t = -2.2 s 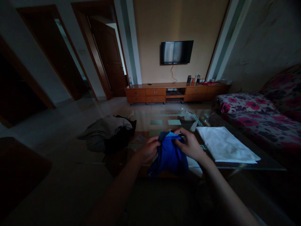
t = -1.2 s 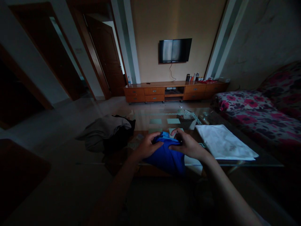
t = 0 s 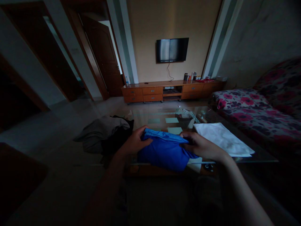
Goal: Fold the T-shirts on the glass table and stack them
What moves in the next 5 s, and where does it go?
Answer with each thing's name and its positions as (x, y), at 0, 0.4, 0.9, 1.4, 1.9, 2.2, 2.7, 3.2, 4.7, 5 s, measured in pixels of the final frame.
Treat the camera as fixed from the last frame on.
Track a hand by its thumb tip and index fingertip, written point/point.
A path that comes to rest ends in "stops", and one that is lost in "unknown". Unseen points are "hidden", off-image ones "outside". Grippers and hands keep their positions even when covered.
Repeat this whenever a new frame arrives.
blue T-shirt: (166, 151) (163, 154) (164, 150) (161, 125) (163, 147) (163, 150) (161, 151) (161, 151) (165, 144) (164, 143)
left hand: (152, 140)/(150, 136) (151, 136)/(149, 135) (144, 134)/(141, 132) (142, 127)/(144, 119) (144, 163)/(151, 159) (150, 152)/(154, 152) (159, 147)/(152, 134) (157, 146)/(156, 137) (167, 157)/(170, 148) (173, 166)/(174, 151)
right hand: (183, 146)/(181, 146) (181, 157)/(175, 145) (183, 148)/(182, 149) (182, 126)/(177, 123) (184, 161)/(179, 157) (172, 146)/(173, 148) (159, 144)/(163, 135) (161, 142)/(166, 134) (179, 145)/(182, 137) (176, 144)/(177, 135)

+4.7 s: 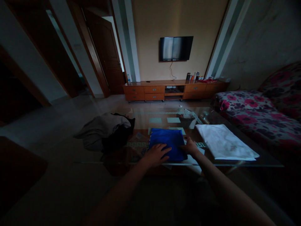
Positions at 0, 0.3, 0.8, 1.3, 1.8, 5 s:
left hand: (168, 158)/(172, 149) (175, 167)/(176, 151) (173, 149)/(174, 141) (175, 156)/(179, 148) (177, 158)/(179, 149) (182, 188)/(188, 175)
right hand: (181, 145)/(184, 137) (178, 145)/(179, 136) (176, 138)/(174, 137) (176, 143)/(173, 137) (178, 145)/(176, 131) unknown

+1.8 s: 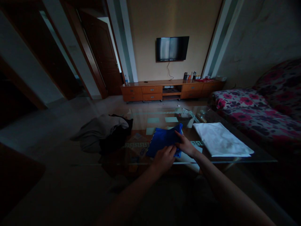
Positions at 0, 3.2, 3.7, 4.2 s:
blue T-shirt: (165, 140) hidden (214, 137) (219, 138)
left hand: (174, 157)/(177, 148) (180, 186)/(186, 173) (178, 186)/(180, 177) (163, 165)/(164, 162)

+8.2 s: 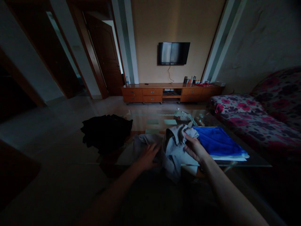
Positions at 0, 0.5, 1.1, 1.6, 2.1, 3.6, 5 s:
grey T-shirt: (165, 151) (155, 150) (153, 159) (151, 169) (155, 154) (160, 154) (160, 150)
left hand: (158, 165)/(162, 147) (165, 172)/(172, 158) unknown
right hand: (181, 136)/(179, 135) (170, 147)/(169, 144) (178, 136)/(177, 136) (170, 141)/(162, 144) (164, 150)/(170, 132) unknown

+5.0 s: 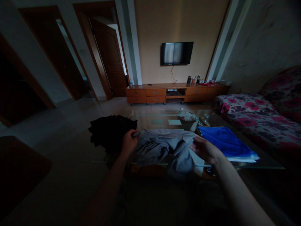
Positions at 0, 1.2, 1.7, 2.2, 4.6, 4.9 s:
grey T-shirt: (166, 149) (164, 153) (170, 143) (165, 133) (163, 140) (163, 143)
left hand: (136, 137)/(139, 133) (119, 123)/(121, 124) (63, 83)/(68, 87) (37, 74)/(53, 81) (138, 111)/(137, 107) (147, 136)/(147, 130)
right hand: (192, 137)/(190, 137) (204, 132)/(208, 131) (268, 76)/(255, 67) (284, 62)/(278, 78) (188, 108)/(190, 107) (181, 129)/(181, 126)

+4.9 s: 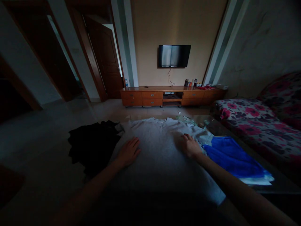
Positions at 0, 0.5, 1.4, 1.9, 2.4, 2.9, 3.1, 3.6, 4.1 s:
left hand: (139, 149)/(140, 142) (136, 165)/(136, 154) (123, 157)/(124, 154) (119, 143)/(115, 138) (118, 143)/(119, 137) (115, 143)/(116, 136) (120, 143)/(122, 138) (128, 150)/(138, 143) (133, 157)/(139, 149)
right hand: (180, 141)/(181, 136) (176, 160)/(178, 150) (178, 171)/(180, 158) (178, 163)/(178, 158) stops

